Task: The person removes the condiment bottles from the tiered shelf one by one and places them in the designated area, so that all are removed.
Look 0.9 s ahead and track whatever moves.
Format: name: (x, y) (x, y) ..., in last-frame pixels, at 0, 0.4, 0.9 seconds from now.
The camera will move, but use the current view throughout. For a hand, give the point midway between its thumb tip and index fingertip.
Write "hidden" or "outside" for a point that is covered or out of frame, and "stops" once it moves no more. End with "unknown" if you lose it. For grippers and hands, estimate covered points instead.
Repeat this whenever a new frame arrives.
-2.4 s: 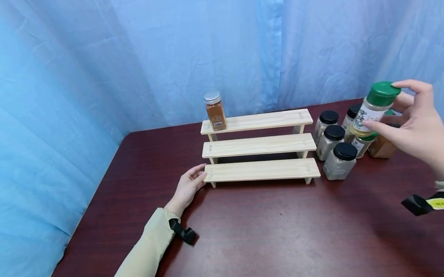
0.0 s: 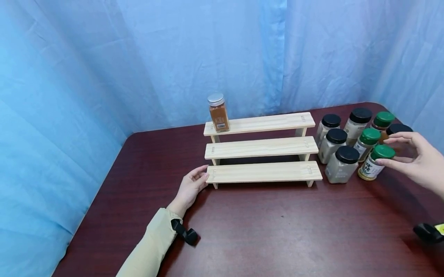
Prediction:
right hand: (385, 148) (383, 124) unknown

